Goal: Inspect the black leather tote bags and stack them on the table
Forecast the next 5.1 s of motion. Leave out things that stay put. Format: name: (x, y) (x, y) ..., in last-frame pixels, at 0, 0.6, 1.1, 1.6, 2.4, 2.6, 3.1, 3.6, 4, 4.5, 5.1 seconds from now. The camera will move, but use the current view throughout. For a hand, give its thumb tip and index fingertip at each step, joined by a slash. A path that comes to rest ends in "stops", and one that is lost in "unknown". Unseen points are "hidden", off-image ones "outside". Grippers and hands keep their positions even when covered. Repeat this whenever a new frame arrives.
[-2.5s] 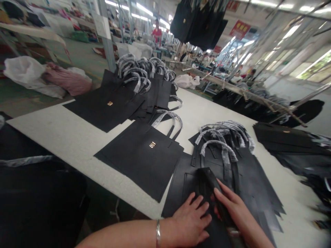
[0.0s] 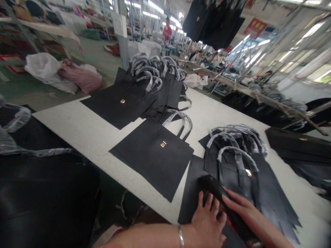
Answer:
black hose nozzle tool: (226, 203) (217, 191) (217, 195) (217, 192) (210, 184) (209, 179) (209, 178) (213, 174) (229, 192) (228, 188) (235, 206)
black leather tote bag: (220, 214) (225, 210) (225, 209) (226, 211) (221, 201) (220, 199) (222, 199) (222, 201) (224, 205) (225, 204) (227, 215)
left hand: (231, 239)/(226, 214) (194, 169)/(198, 169) (193, 170)/(192, 167) (198, 157)/(193, 159) unknown
right hand: (220, 194)/(217, 186) (215, 189)/(213, 181) (216, 191)/(211, 181) (216, 192)/(212, 182) (205, 174)/(203, 169) (205, 168)/(203, 165) (205, 167)/(202, 163) (209, 161)/(211, 156) (224, 180)/(223, 175) (220, 174)/(215, 171) (228, 195)/(224, 187)

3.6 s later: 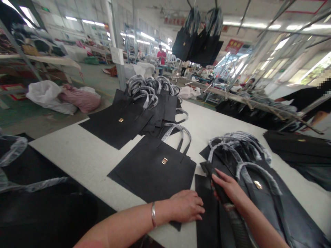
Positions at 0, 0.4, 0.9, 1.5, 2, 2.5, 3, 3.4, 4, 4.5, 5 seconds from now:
black hose nozzle tool: (220, 191) (241, 211) (238, 206) (250, 229) (244, 226) outside hidden outside outside outside outside
black leather tote bag: (235, 224) (238, 228) (239, 227) (244, 242) outside outside outside outside outside outside outside
left hand: (202, 221)/(200, 213) (224, 246)/(224, 229) (223, 242)/(227, 232) (223, 240)/(225, 234) (224, 240)/(227, 235) (233, 221)/(225, 208) (227, 184)/(212, 186) unknown
right hand: (214, 176)/(215, 170) (233, 198)/(231, 191) (227, 191)/(222, 187) (240, 216)/(234, 205) (238, 214)/(231, 200) outside unknown

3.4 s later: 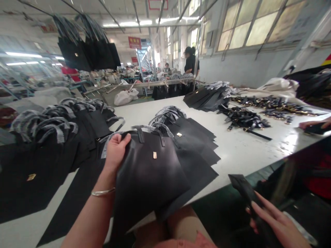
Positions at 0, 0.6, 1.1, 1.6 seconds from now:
black hose nozzle tool: (251, 203) (240, 190) (209, 185) (200, 177)
black leather tote bag: (180, 187) (183, 199) (183, 195) (178, 193)
right hand: (250, 201)/(252, 192) (241, 195)/(242, 185) (199, 176)/(200, 170) (194, 171)/(196, 165)

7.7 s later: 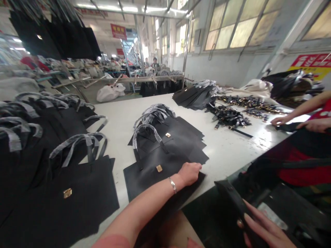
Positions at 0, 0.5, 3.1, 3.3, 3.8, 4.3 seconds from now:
black hose nozzle tool: (238, 210) (221, 196) (189, 178) (179, 173) (177, 167) (160, 184)
black leather tote bag: (161, 185) (161, 185) (164, 194) (166, 190) (163, 188) (165, 186)
left hand: (199, 169)/(199, 171) (194, 180)/(196, 168) (155, 180)/(150, 166) (170, 198)/(168, 180) (167, 197)/(166, 179) (169, 199)/(169, 199)
right hand: (243, 210)/(240, 200) (217, 186)/(213, 181) (184, 180)/(188, 168) (169, 168)/(173, 160) (167, 162)/(172, 157) (153, 185)/(159, 176)

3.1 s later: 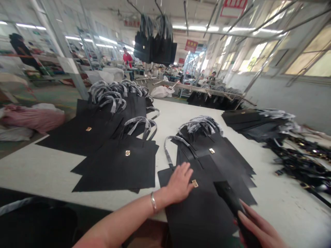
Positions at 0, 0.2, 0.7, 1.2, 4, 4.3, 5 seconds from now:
black hose nozzle tool: (234, 207) (221, 194) (219, 186) (198, 192) hidden hidden (224, 183)
black leather tote bag: (198, 203) (199, 200) (197, 198) (197, 196) (135, 166) stops
black leather tote bag: (220, 164) (220, 164) (220, 164) (220, 164) (214, 188) (201, 199) (195, 191)
left hand: (193, 184)/(191, 170) (203, 211)/(204, 193) (201, 208)/(203, 190) (199, 211)/(197, 211) (184, 190)/(184, 192) (182, 197)/(185, 197) (210, 204)/(210, 186)
right hand: (231, 204)/(231, 196) (213, 182)/(215, 178) (212, 175)/(213, 173) (195, 188)/(196, 183) unknown

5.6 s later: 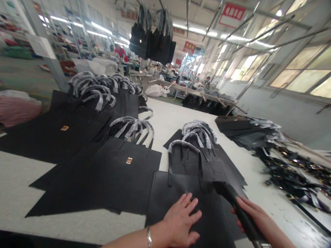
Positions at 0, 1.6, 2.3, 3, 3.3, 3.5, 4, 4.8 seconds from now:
black hose nozzle tool: (237, 205) hidden (204, 195) (181, 203) (179, 199) (189, 191) (178, 202) (183, 204)
black leather tote bag: (186, 214) (201, 229) (195, 224) (193, 219) (196, 217) (198, 221) (194, 219) (196, 222)
left hand: (203, 238)/(204, 212) outside/(207, 225) (188, 244)/(186, 224) (191, 241)/(187, 222) (194, 242)/(190, 222) (191, 240)/(188, 222) outside/(180, 229) (182, 243)/(180, 225)

